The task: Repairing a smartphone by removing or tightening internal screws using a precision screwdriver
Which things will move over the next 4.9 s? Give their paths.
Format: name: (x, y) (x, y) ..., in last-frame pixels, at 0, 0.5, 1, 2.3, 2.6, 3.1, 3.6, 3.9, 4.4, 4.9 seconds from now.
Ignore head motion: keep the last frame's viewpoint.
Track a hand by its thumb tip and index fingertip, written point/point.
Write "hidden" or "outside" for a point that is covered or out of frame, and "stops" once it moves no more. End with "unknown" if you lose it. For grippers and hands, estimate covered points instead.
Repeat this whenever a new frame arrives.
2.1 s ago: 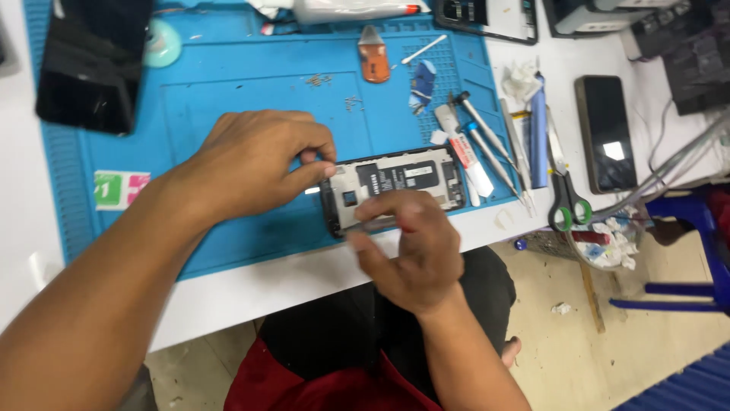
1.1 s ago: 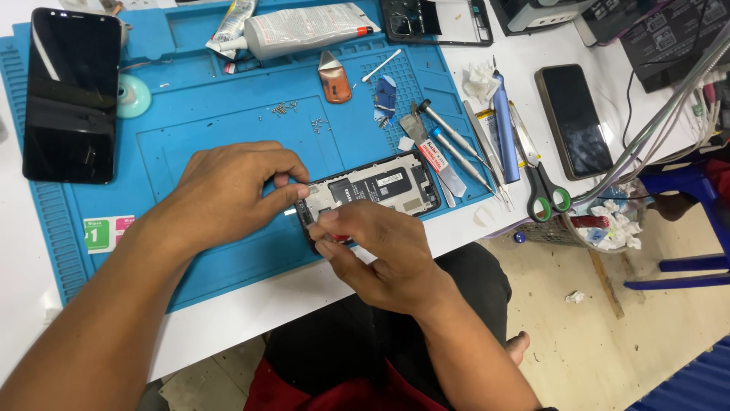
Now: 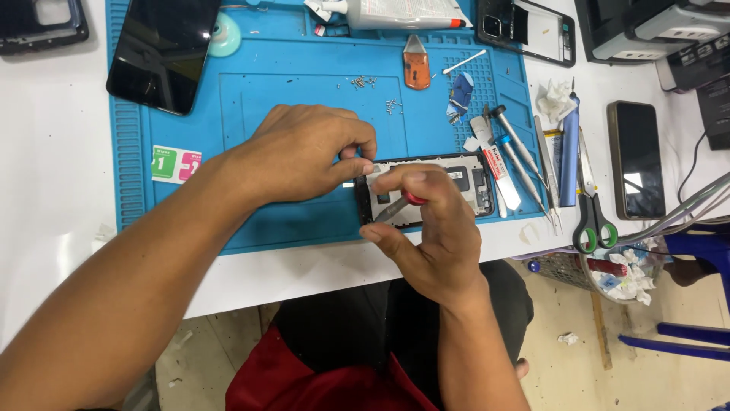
silver precision screwdriver with red cap: (396, 208) (412, 206) (415, 209) (520, 197) (495, 193) (441, 183) (477, 173) (559, 183) (564, 196) (576, 202)
left hand: (363, 166)/(360, 169) (364, 167)/(360, 169) (369, 172)/(364, 181) (367, 173)/(371, 188) (383, 115)/(392, 112) (380, 134)/(360, 142) (353, 153)/(323, 168) (385, 216)/(380, 157) (384, 239)/(391, 162) (390, 236)/(389, 161)
right hand: (368, 223)/(408, 180) (389, 217)/(426, 183) (408, 220)/(444, 179) (500, 196)/(597, 187) (479, 196)/(565, 176) (429, 188)/(499, 157) (464, 175)/(548, 157) (553, 188)/(647, 186) (561, 201)/(632, 177) (563, 207)/(624, 180)

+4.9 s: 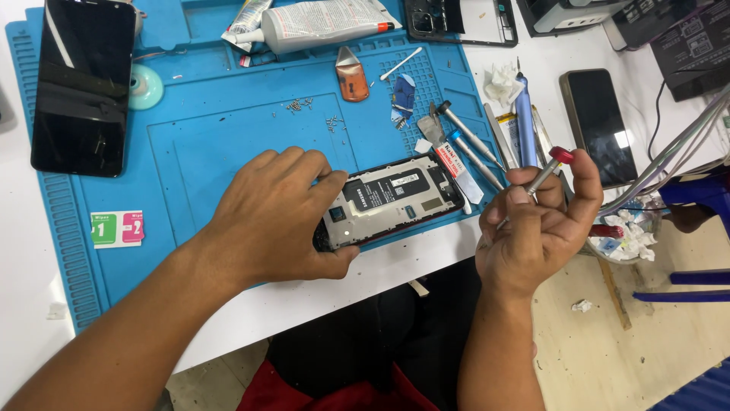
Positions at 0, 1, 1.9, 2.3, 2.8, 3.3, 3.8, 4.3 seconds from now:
silver precision screwdriver with red cap: (534, 187) (507, 188) (528, 198) (509, 221) (457, 135) (393, 119) (405, 130) (407, 149)
opened Samsung phone with exposed battery: (388, 204) (383, 155) (385, 208) (394, 206) (385, 204) (377, 205) stops
left hand: (354, 254)/(341, 179) (331, 173)/(328, 167) (354, 260)/(342, 216) (353, 264)/(350, 192) (350, 261)/(350, 186) (362, 257)/(343, 191) (359, 215)/(327, 190) (340, 173)/(343, 142)
right hand: (522, 195)/(576, 158) (493, 188)/(533, 152) (525, 190)/(563, 165) (533, 216)/(563, 216) (488, 124)/(502, 117) (416, 123)/(436, 121) (430, 129)/(448, 124) (442, 132)/(453, 122)

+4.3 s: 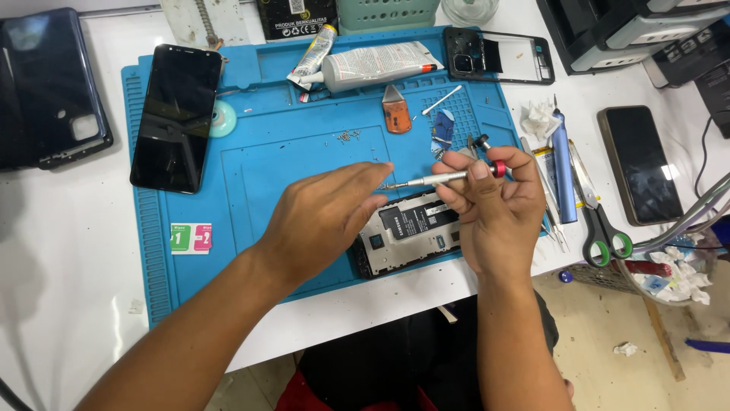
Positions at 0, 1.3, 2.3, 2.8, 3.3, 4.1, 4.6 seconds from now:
silver precision screwdriver with red cap: (445, 178) (466, 185) (475, 195) (478, 198) (476, 196) (423, 238) (422, 241)
left hand: (383, 197)/(387, 170) (380, 199)/(379, 207) (383, 202)/(390, 220) (388, 212)/(385, 224) (370, 215)/(384, 222) (345, 182)/(352, 190) (355, 177)/(351, 191)
right hand: (479, 164)/(490, 155) (481, 181)/(517, 149) (486, 192)/(539, 155) (477, 197)/(555, 156) (465, 197)/(542, 153) (416, 245)/(451, 195) (414, 250)/(446, 197)

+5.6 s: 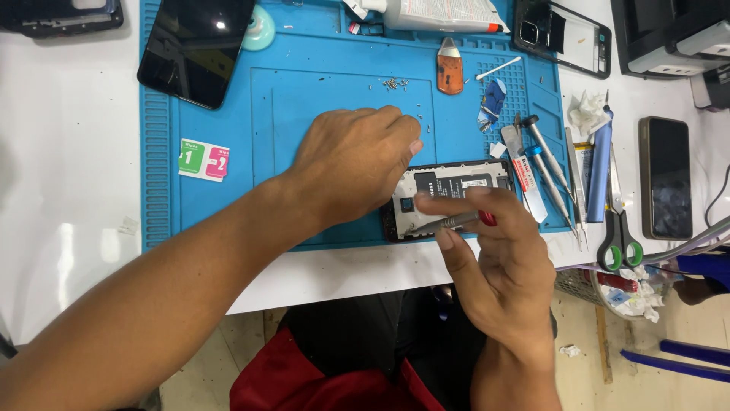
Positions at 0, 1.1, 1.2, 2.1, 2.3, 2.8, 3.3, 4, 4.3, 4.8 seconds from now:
silver precision screwdriver with red cap: (454, 223) (449, 219) (447, 222) (446, 219) (444, 220) (502, 192) (525, 188) (543, 195) (547, 198) (549, 203)
left hand: (411, 142)/(395, 152) (387, 203)/(395, 180) (383, 230)/(397, 182) (382, 250)/(393, 181) (383, 251)/(391, 179) (411, 234)/(416, 195) (438, 200)/(434, 206) (435, 183)/(419, 203) (441, 189)/(442, 194) (444, 191)/(455, 194)
right hand: (439, 241)/(466, 198) (435, 233)/(466, 191) (437, 233)/(466, 189) (424, 228)/(466, 193) (419, 238)/(465, 190) (476, 205)/(555, 157) (503, 193)/(598, 155) (524, 191)/(632, 175) (526, 195)/(639, 180) (522, 195)/(633, 188)

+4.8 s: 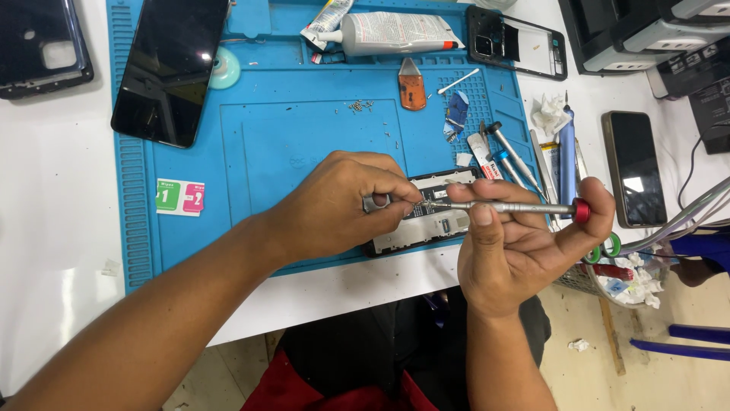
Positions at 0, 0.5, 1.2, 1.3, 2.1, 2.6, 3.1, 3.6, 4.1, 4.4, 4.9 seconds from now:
silver precision screwdriver with red cap: (509, 208) (505, 206) (428, 236) (424, 239) (417, 241) (410, 236) (412, 234) (409, 229) (418, 230) (478, 190) (486, 190)
left hand: (410, 206)/(422, 207) (395, 208)/(424, 198) (371, 168)/(364, 169) (371, 170)/(362, 172) (374, 177)/(354, 172) (375, 178)/(354, 173) (374, 176)/(355, 173) (374, 176)/(354, 174) (370, 180)/(365, 180) (397, 213)/(408, 210) (403, 212)/(401, 224)
right hand: (483, 203)/(582, 187) (481, 204)/(579, 186) (406, 248)/(450, 204) (401, 252)/(444, 209) (394, 252)/(435, 216) (389, 256)/(420, 206) (373, 258)/(416, 210) (387, 252)/(423, 211) (394, 243)/(435, 195) (455, 198)/(525, 148) (464, 194)/(541, 153)

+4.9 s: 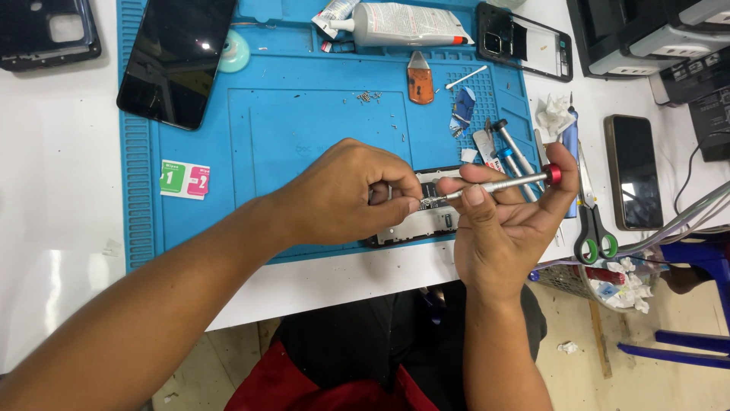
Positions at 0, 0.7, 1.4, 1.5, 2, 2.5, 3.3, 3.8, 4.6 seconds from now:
silver precision screwdriver with red cap: (494, 186) (508, 191) (465, 217) (461, 216) (450, 229) (421, 235) hidden hidden (446, 219)
left hand: (411, 205)/(409, 216) (417, 202)/(420, 210) (377, 183)/(398, 181) (380, 185)/(399, 183) (379, 183)/(396, 185) (371, 172)/(397, 171) (350, 171)/(376, 162) (304, 180)/(341, 153) (374, 181)/(406, 175)
right hand: (473, 189)/(550, 152) (482, 190)/(571, 164) (436, 228)/(497, 184) (433, 229)/(491, 184) (415, 242)/(464, 204) (417, 243)/(427, 206) (412, 223)/(411, 198) (411, 238)/(420, 188) (418, 232)/(462, 198)

